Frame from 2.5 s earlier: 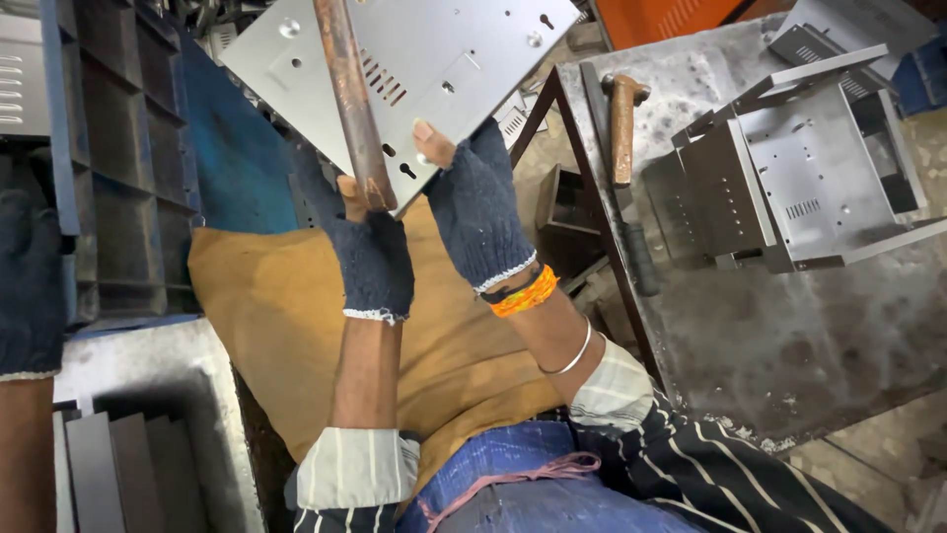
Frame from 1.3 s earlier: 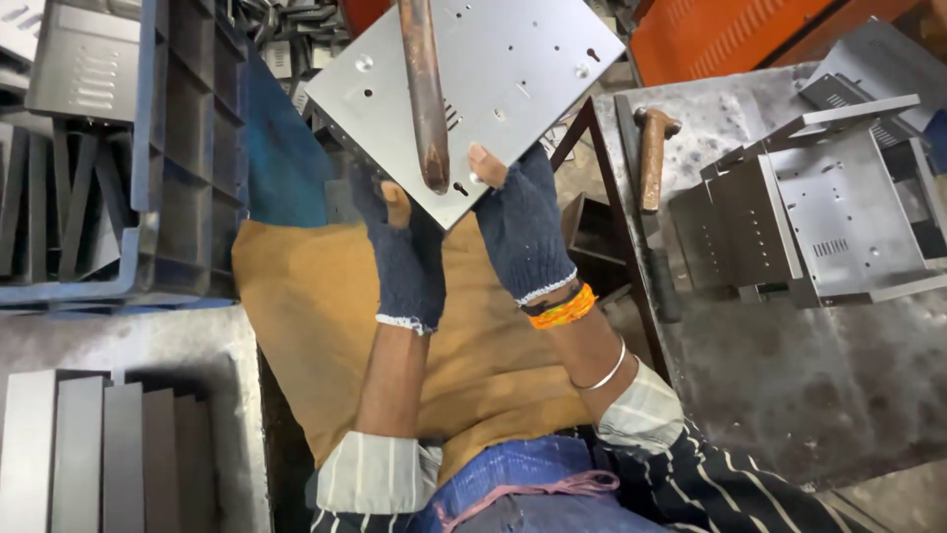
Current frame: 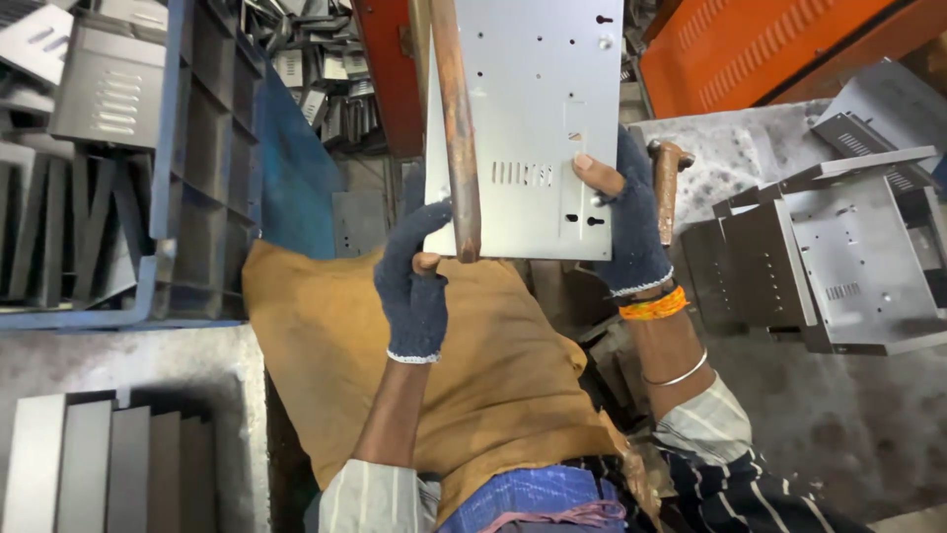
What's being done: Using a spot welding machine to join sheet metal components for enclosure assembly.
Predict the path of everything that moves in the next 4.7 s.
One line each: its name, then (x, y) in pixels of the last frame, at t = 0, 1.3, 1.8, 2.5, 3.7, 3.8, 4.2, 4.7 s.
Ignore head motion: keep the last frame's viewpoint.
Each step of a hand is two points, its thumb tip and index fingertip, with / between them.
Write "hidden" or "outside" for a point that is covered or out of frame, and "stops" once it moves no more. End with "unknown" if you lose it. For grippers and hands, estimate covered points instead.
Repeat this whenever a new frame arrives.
grey sheet metal enclosure with vented end: (524, 118) (446, 148) (425, 146) (471, 151) (485, 216) (490, 211) (498, 219) (458, 333)
left hand: (431, 255)/(436, 220) (430, 268)/(394, 223) (377, 278)/(360, 243) (515, 296)/(433, 221) (463, 276)/(425, 167) (465, 273)/(423, 167) (469, 265)/(444, 173) (321, 304)/(352, 253)
right hand: (584, 163)/(573, 125) (530, 156)/(521, 115) (505, 160)/(494, 131) (575, 144)/(556, 116) (507, 223)/(533, 228) (508, 226)/(530, 229) (496, 213)/(527, 231) (490, 252)/(523, 275)

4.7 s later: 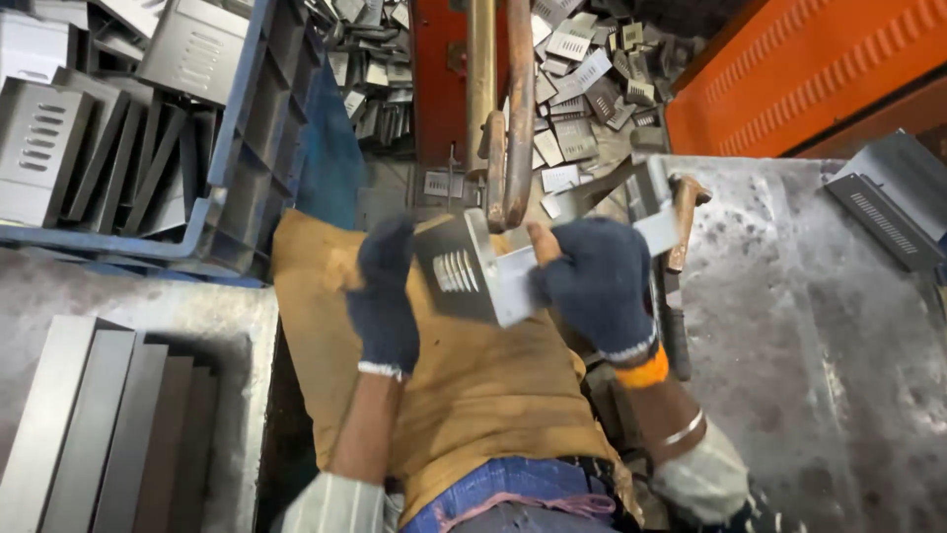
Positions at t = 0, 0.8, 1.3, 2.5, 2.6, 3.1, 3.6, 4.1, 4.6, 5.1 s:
grey sheet metal enclosure with vented end: (547, 252) (392, 179) (418, 167) (582, 335) (655, 341) (782, 284) (703, 282) (703, 282) (703, 282) hidden
grey perforated sheet metal chassis: (46, 417) (46, 417) (46, 417) (46, 417) (46, 417) (46, 417) (46, 417) outside (332, 252) (362, 262)
small louvered metal end panel: (195, 50) (195, 50) (195, 50) (195, 50) (195, 50) (195, 50) (195, 50) (195, 50) (195, 50) (206, 90)
left hand: (364, 266)/(395, 227) (455, 186)/(423, 197) (467, 194)/(444, 198) (636, 331)/(611, 344) (704, 391)/(702, 356) (642, 355)/(649, 324) (210, 376)/(145, 367) (92, 453)/(15, 425) (169, 223)/(162, 176) (193, 125)/(194, 127)
right hand: (531, 238)/(556, 265) (501, 250)/(529, 182) (514, 258)/(537, 190) (688, 277)/(660, 291) (805, 286)/(755, 306) (681, 277)/(721, 258) (391, 369)/(383, 346) (204, 425)/(123, 372) (411, 305)/(418, 279) (422, 314)/(441, 283)

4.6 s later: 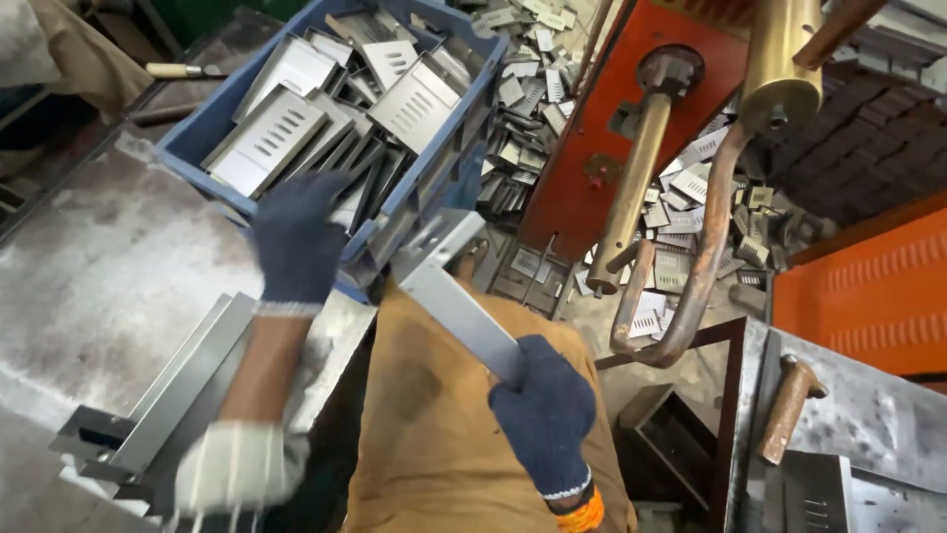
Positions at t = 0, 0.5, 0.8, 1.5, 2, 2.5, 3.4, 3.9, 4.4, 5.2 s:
grey perforated sheet metal chassis: (459, 303) (475, 320) (472, 315) (927, 399) (713, 341) (699, 360) (730, 312) (728, 276) (740, 286) (736, 335)
small louvered metal end panel: (414, 107) (402, 117) (364, 160) (404, 254) (521, 344) (566, 360) (604, 306) (605, 265) (607, 282) (649, 418)
left hand: (331, 218)/(346, 179) (376, 139)/(376, 140) (319, 150)/(320, 147) (335, 199)/(357, 213) (497, 307)/(549, 335) (550, 305)/(583, 322) (626, 363)/(580, 267) (633, 324)/(583, 239) (625, 331)/(585, 260) (601, 343)/(621, 305)
right hand: (496, 376)/(513, 354) (500, 387)/(529, 365) (489, 384)/(526, 381) outside/(895, 493) (733, 402)/(720, 360) (665, 420)/(687, 386) (695, 378)/(700, 343) (692, 336)/(689, 310) (705, 350)/(718, 317) (765, 392)/(745, 354)

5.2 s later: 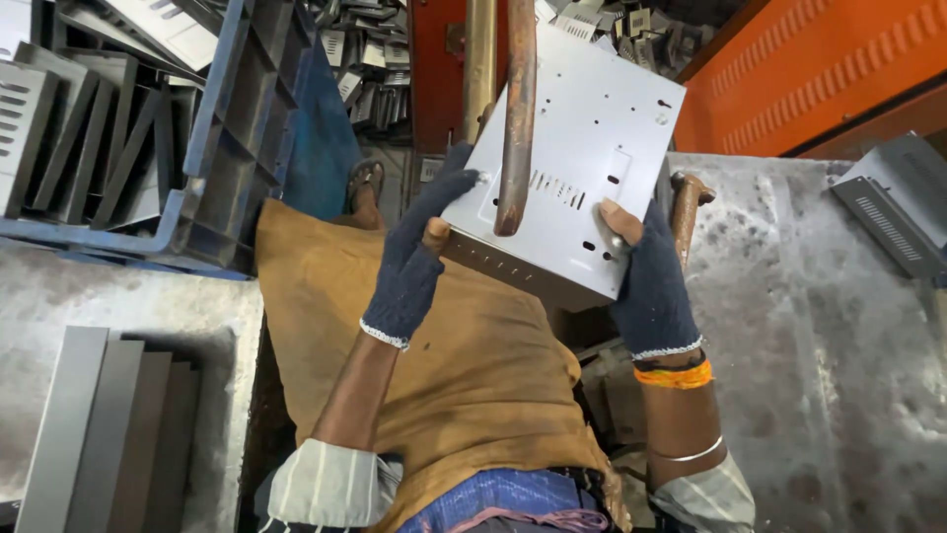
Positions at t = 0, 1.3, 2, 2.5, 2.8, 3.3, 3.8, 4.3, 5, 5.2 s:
grey perforated sheet metal chassis: (570, 163) (576, 131) (554, 125) (510, 115) (467, 117) (538, 175) (580, 201) (599, 195) (591, 201) (578, 274)
small louvered metal end panel: (518, 274) (551, 259) hidden hidden hidden (492, 261) (468, 217) (477, 218) (468, 222) (460, 287)
left hand: (443, 221)/(467, 177) (501, 253)/(489, 193) (485, 260)/(452, 196) (432, 250)/(410, 192) (386, 255)/(376, 208) (477, 243)/(423, 217) (490, 238)/(453, 142) (491, 260)/(468, 144) (401, 204)/(468, 149) (335, 284)/(370, 218)
right hand: (613, 207)/(597, 180) (638, 163)/(622, 135) (623, 155)/(608, 139) (566, 160)/(558, 121) (535, 165)/(533, 127) (592, 216)/(579, 197) (541, 193)/(557, 205) (537, 220)/(562, 224) (537, 220)/(557, 227) (530, 257)/(554, 295)

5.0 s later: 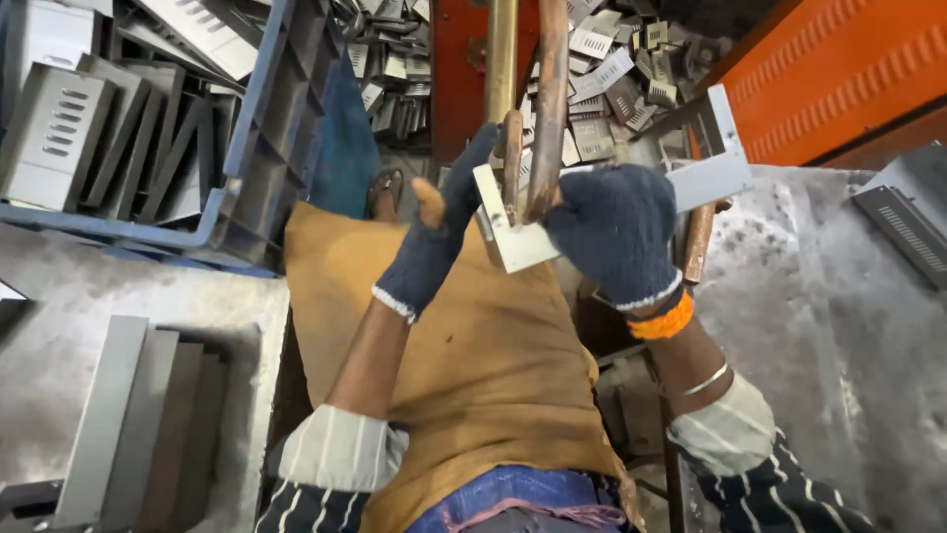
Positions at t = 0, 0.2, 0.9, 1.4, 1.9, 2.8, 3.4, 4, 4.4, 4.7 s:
grey perforated sheet metal chassis: (614, 190) (600, 260) (414, 175) (408, 162) (417, 171) (453, 235) (848, 296) (807, 286) stops
small louvered metal end panel: (490, 210) (480, 272) (539, 208) hidden hidden (567, 248) (662, 271) (737, 289) stops
left hand: (426, 189)/(492, 139) (360, 266)/(395, 205) (495, 180)/(456, 196) (493, 177)/(452, 191) (502, 182)/(468, 193) (521, 255)/(494, 254) (780, 389)/(801, 342) (618, 310)/(600, 301) (408, 301)/(408, 296) (208, 377)/(146, 378)
right hand: (559, 207)/(579, 215) (552, 242)/(574, 282) (525, 250)/(561, 166) (522, 242)/(548, 164) (524, 249)/(548, 175) (574, 272)/(597, 190) (916, 300)/(902, 321) (660, 268)/(673, 257) (423, 350)/(409, 329) (384, 363)/(375, 350)

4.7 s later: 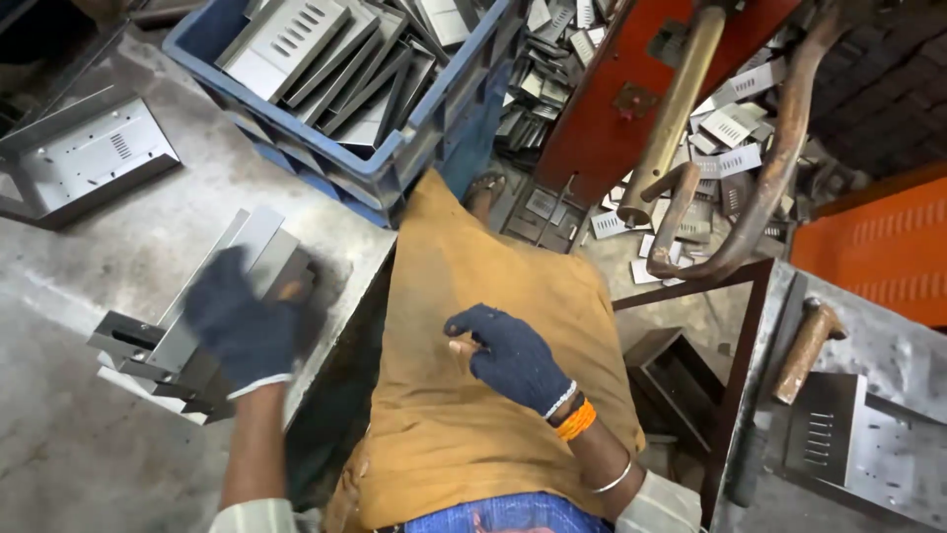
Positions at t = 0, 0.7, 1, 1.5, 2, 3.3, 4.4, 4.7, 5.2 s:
grey perforated sheet metal chassis: (207, 296) (289, 237) (451, 259) (523, 298) (908, 268) (732, 284) (771, 195) (774, 195) (791, 201)
small louvered metal end panel: (281, 44) (281, 44) (281, 44) (348, 51) (411, 136) (621, 290) (665, 185) (666, 186) (672, 199)
left hand: (302, 286)/(257, 262) (311, 325)/(321, 260) (344, 120)/(304, 71) (376, 92)/(365, 85) (379, 125)/(405, 131) (581, 247)/(613, 263) (661, 236)/(616, 163) (662, 237)/(614, 160) (667, 245)/(618, 168)
right hand: (456, 344)/(453, 329) (373, 303)/(362, 259) (495, 326)/(508, 291) (543, 356)/(572, 342) (843, 382)/(858, 344) (687, 346)/(705, 315) (726, 257)/(737, 225) (730, 257)/(740, 225) (732, 267)/(747, 234)

